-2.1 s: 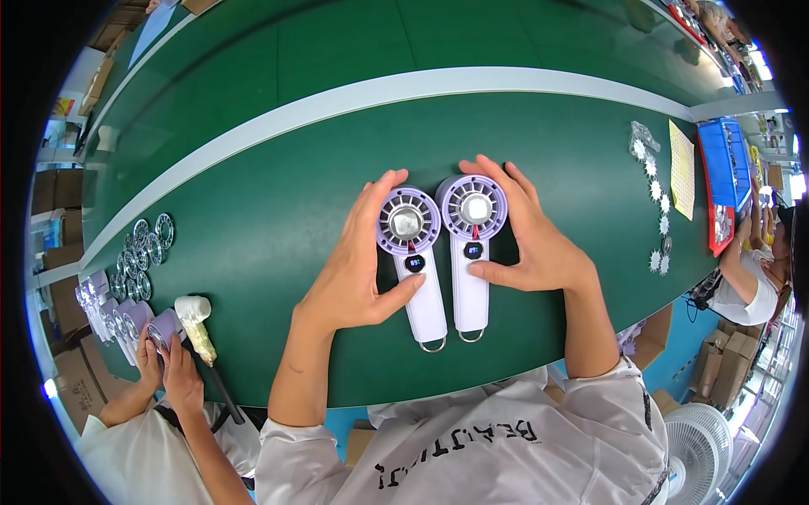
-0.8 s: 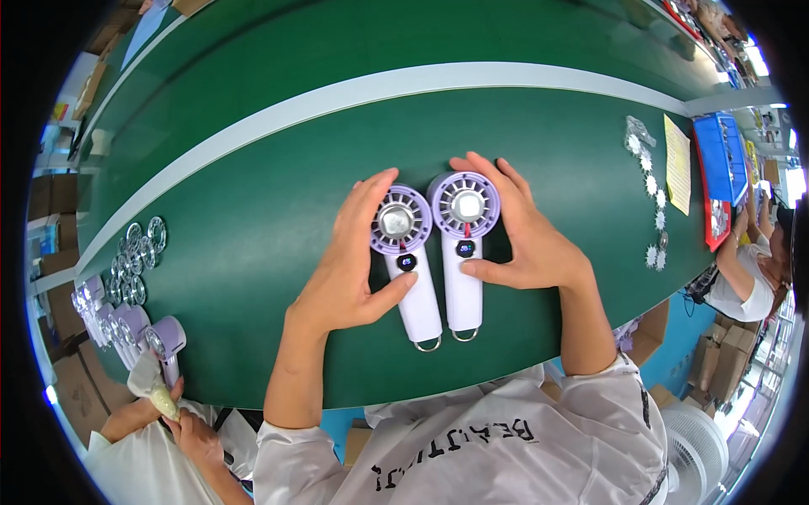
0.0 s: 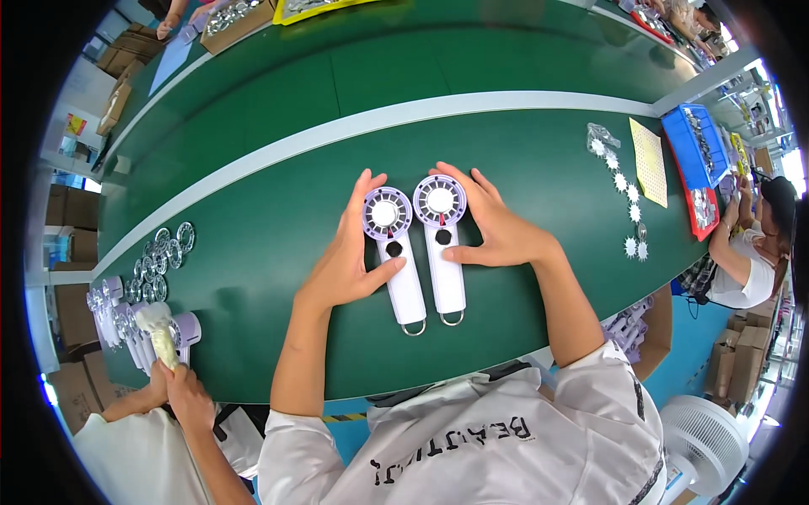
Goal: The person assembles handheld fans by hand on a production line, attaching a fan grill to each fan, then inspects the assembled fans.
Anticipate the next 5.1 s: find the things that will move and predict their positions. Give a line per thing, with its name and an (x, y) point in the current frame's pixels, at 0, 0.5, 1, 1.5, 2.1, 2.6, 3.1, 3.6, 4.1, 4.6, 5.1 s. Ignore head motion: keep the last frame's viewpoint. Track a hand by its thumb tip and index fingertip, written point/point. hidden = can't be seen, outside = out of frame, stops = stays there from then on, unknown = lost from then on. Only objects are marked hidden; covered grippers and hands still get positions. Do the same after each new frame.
purple handheld fan: (396, 251) (396, 248) (306, 286) (224, 283) (254, 292) stops
purple handheld fan: (442, 240) (442, 235) (339, 277) (255, 274) (277, 276) stops
left hand: (402, 259)/(365, 170) (444, 278)/(387, 231) (355, 320)/(313, 292) (259, 309)/(229, 288) (548, 318)/(573, 274) (533, 322)/(562, 285) (533, 328)/(553, 289) (538, 327)/(564, 287) (557, 314)/(560, 301) (559, 330)/(561, 301) (552, 327)/(567, 295)
right hand: (444, 257)/(441, 163) (459, 255)/(478, 190) (357, 312)/(364, 254) (266, 309)/(263, 254) (614, 297)/(607, 285) (519, 325)/(522, 316) (568, 298)/(565, 296) (601, 293)/(599, 293) (593, 271)/(590, 281) (581, 285)/(586, 291) (624, 291)/(613, 295)

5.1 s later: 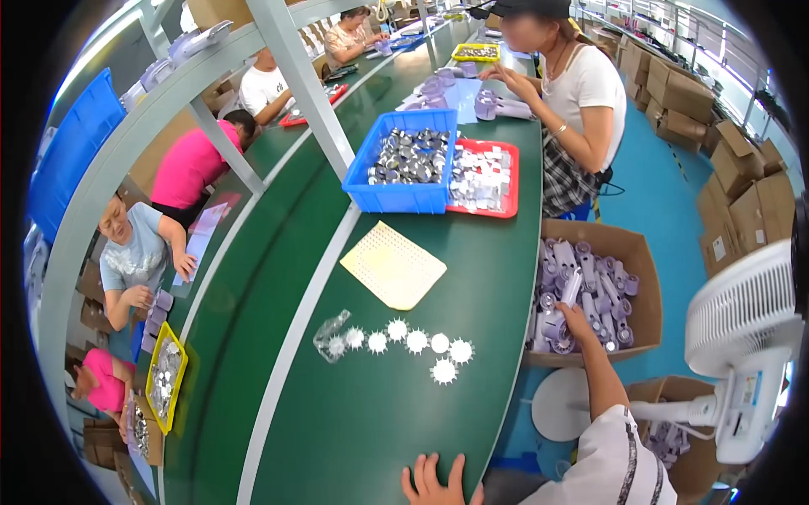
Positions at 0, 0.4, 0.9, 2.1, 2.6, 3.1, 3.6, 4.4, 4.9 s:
purple handheld fan: (554, 313) (577, 398) outside outside outside stops
purple handheld fan: (569, 295) (593, 384) outside (339, 500) (335, 504) (341, 499) (349, 496) (353, 494) (354, 491)
left hand: (479, 485)/(459, 458) (436, 467)/(427, 446) outside outside outside outside outside outside outside/(372, 500)
right hand: (557, 303)/(556, 314) (575, 416)/(574, 372) outside outside/(356, 500) (314, 491)/(300, 488) (325, 487)/(303, 492) (335, 481)/(309, 483) (343, 489)/(311, 481) (360, 465)/(342, 455)

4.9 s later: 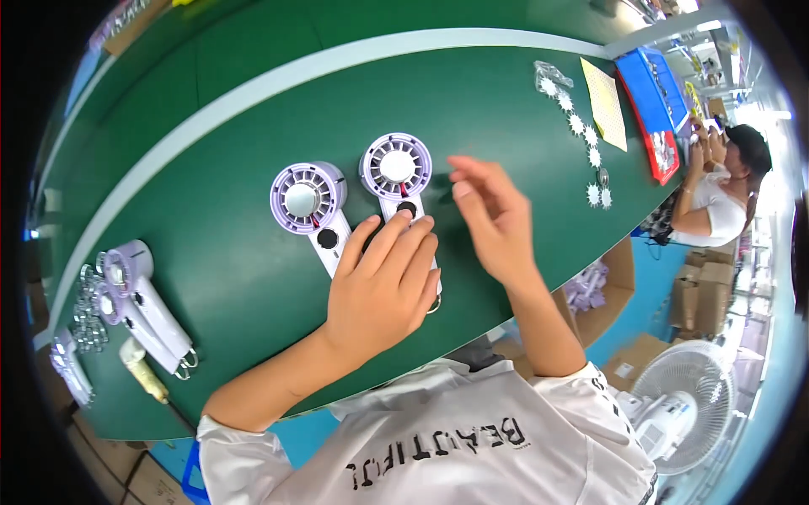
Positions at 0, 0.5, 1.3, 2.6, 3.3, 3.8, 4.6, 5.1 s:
purple handheld fan: (406, 211) (397, 211) (397, 208) (439, 226) (448, 233) (453, 234) (443, 231) (429, 234)
left hand: (426, 274)/(427, 239) (406, 303)/(416, 264) (417, 193)/(380, 118) (450, 210)/(411, 154) (454, 224)/(419, 167) (451, 226)/(424, 171) (452, 216)/(419, 162) (430, 213)/(407, 154)
right hand: (458, 188)/(452, 160) (432, 202)/(431, 172) (437, 187)/(440, 142) (417, 205)/(438, 170) (424, 220)/(450, 193) (432, 230)/(453, 198) (423, 209)/(447, 180) (428, 208)/(429, 162)

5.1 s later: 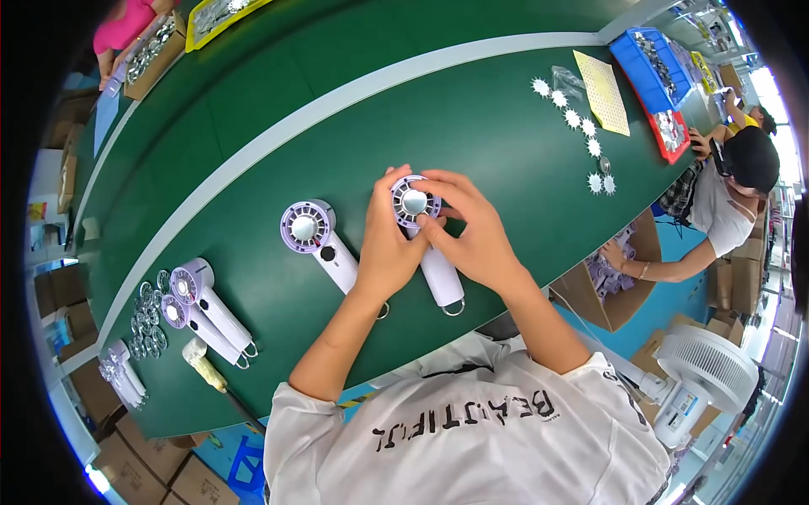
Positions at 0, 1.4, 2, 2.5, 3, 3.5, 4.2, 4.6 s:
purple handheld fan: (330, 255) (330, 255) (356, 257) (354, 261) (354, 261) (354, 261) (307, 251) (328, 258)
left hand: (433, 221)/(407, 172) (366, 252)/(275, 212) (363, 234)/(317, 199) (351, 239)/(318, 202) unknown
right hand: (425, 219)/(421, 180) (421, 202)/(423, 156) (342, 237)/(330, 208) (354, 244)/(343, 212) (351, 246)/(344, 213) (334, 242)/(329, 213) (455, 303)/(454, 287) (569, 263)/(569, 259)

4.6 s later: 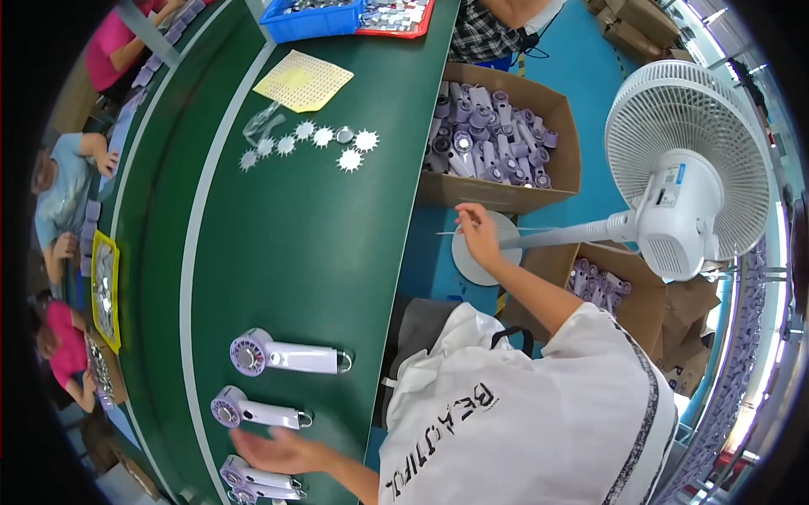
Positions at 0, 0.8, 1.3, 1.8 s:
pair of purple handheld fans: hidden (458, 162) (462, 154) (487, 141)
left hand: (276, 421)/(240, 432) (400, 332)/(361, 289) (392, 327)/(358, 283) (387, 309)/(359, 262)
right hand: (458, 208)/(455, 205) (447, 180)/(459, 165) (458, 170)/(462, 154) (476, 164)/(484, 142)

